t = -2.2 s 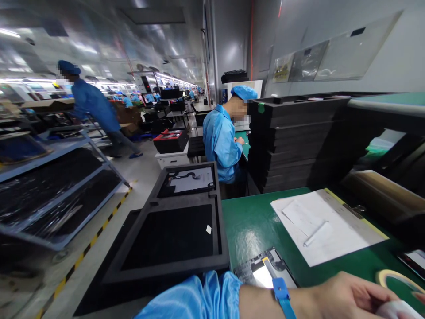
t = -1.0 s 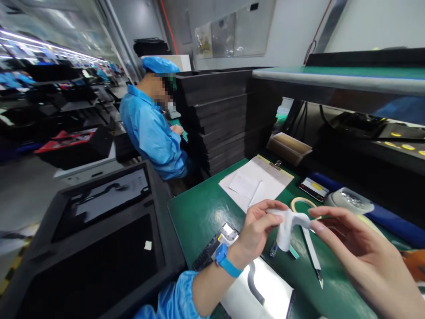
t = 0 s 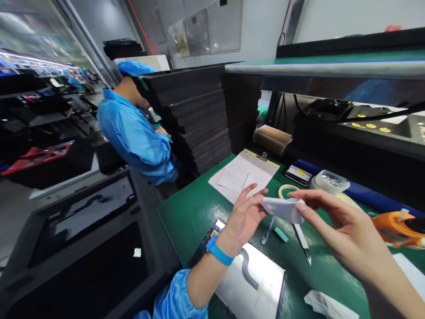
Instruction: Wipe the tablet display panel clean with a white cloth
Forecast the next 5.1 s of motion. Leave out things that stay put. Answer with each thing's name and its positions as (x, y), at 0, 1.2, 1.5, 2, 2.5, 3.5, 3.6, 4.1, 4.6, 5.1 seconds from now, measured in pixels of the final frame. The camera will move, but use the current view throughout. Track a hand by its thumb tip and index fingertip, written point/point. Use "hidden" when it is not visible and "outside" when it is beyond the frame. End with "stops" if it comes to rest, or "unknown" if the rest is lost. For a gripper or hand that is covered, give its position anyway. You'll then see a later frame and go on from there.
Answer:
folded white cloth: (283, 209) (283, 205) (281, 204) (279, 202) (279, 204) (275, 210) (273, 210) (273, 210) (273, 216) (275, 215)
left hand: (267, 196)/(255, 184) (278, 210)/(265, 190) (274, 207)/(267, 188) (267, 200)/(262, 187) (265, 196)/(259, 187) (268, 199)/(265, 195) (269, 200)/(266, 195) (270, 198)/(258, 187) (270, 200)/(263, 186) (269, 206)/(267, 186)
right hand: (294, 201)/(288, 194) (298, 201)/(294, 199) (299, 199)/(295, 195) (295, 200)/(292, 196) (294, 196)/(293, 201) (282, 208)/(276, 201) (281, 206)/(274, 202) (277, 210)/(280, 218) (271, 216)/(278, 225) (275, 208)/(275, 218)

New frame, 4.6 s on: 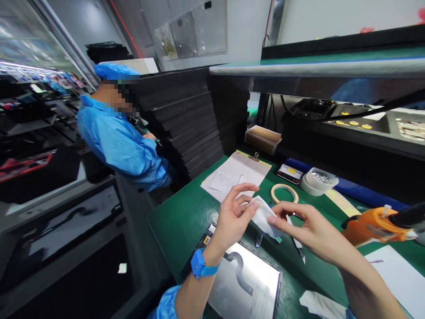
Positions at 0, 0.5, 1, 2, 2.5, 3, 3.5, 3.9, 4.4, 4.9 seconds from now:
folded white cloth: (264, 217) (266, 216) (269, 215) (237, 183) (254, 193) (221, 234) (222, 245) (225, 246) (210, 242) (203, 242)
tablet display panel: (242, 277) (242, 277) (242, 277) (242, 277) (242, 277) (242, 277) (240, 280) (245, 282) (248, 282) (244, 268)
blue pen: (260, 238) (260, 238) (260, 238) (260, 238) (260, 238) (260, 238) (270, 224) (295, 228) (303, 237) (303, 237)
white utility knife: (297, 244) (297, 244) (297, 244) (297, 244) (297, 244) (297, 244) (297, 244) (305, 232) (301, 227) (301, 227)
left hand: (261, 202)/(254, 187) (261, 208)/(257, 187) (269, 210)/(264, 200) (240, 181)/(231, 177) (257, 185)/(255, 186) (218, 236)/(227, 225) (219, 252)/(225, 240) (223, 253)/(227, 239) (207, 244)/(204, 228) (202, 249)/(196, 233)
right hand: (261, 219)/(270, 226) (265, 210)/(267, 219) (272, 205)/(268, 210) unknown

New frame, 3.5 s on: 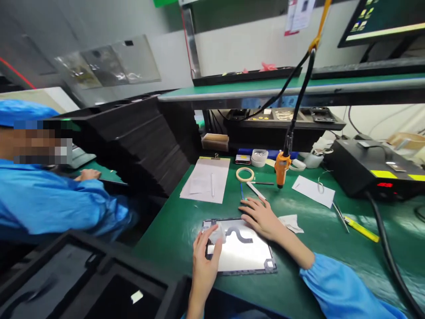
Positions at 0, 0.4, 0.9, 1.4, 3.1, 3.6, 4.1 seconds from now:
folded white cloth: (216, 233) (219, 231) (206, 236) (200, 238) hidden (225, 231) (248, 231)
tablet display panel: (239, 245) (242, 241) (243, 237) (237, 227) (242, 219) stops
metal tweezers: (341, 217) (341, 217) (341, 217) (341, 217) (336, 215) (305, 222) (277, 236)
blue pen: (242, 192) (256, 188) (262, 191) stops
left hand: (216, 238)/(217, 229) (220, 236)/(219, 226) (204, 237)/(196, 230) (202, 240)/(191, 237) unknown
right hand: (239, 214)/(235, 209) (260, 203)/(257, 202) (272, 228)/(266, 216) (269, 237)/(261, 212) (336, 215)/(335, 211) (299, 222)/(296, 220) (275, 236)/(274, 233)

